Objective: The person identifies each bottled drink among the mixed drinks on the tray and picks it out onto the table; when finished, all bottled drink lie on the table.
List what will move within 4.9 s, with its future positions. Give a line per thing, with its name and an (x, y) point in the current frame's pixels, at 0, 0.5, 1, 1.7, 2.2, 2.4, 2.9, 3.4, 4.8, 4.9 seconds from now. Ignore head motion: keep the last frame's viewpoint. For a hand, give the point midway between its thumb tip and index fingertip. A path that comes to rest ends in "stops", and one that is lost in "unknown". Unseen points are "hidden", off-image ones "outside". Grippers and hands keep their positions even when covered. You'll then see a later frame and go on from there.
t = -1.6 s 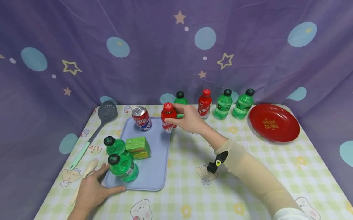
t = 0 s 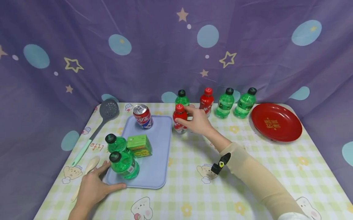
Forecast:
green bottle with black cap: (125, 165) (125, 165) (125, 165) (125, 165) (125, 165) (125, 165) (125, 165) (125, 165) (130, 161) (131, 159)
right hand: (173, 115) (174, 115) (174, 116) (175, 106) (146, 110) (132, 125) (116, 150) (112, 158) (119, 161) (121, 158)

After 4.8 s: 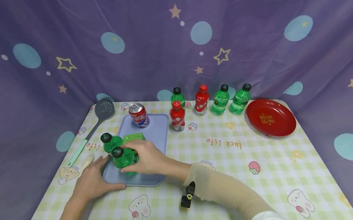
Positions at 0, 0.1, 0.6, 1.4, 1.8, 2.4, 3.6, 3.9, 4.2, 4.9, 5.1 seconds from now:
green bottle with black cap: (126, 160) (128, 158) (155, 135) (198, 115) (204, 114) stops
right hand: (115, 160) (117, 157) (148, 134) (192, 111) (199, 109) (198, 108) (198, 106) (195, 96) (183, 90) (124, 104) (114, 113)

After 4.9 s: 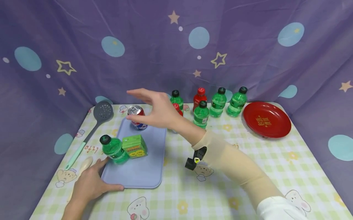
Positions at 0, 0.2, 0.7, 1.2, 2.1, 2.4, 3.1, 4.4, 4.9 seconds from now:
green bottle with black cap: (115, 150) (115, 150) (115, 150) (115, 150) (114, 149) (114, 149) (106, 129) (177, 117) (203, 116)
right hand: (123, 106) (114, 115) (105, 131) (105, 141) (105, 149) (104, 149) (100, 127) (172, 113) (199, 111)

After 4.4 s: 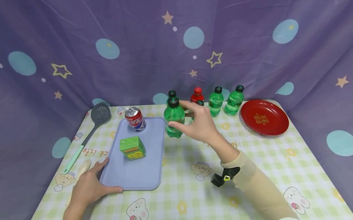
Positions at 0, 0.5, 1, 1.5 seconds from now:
green bottle with black cap: (174, 117) (200, 116) (217, 113) (222, 112)
right hand: (168, 114) (195, 111) (213, 108) (219, 108)

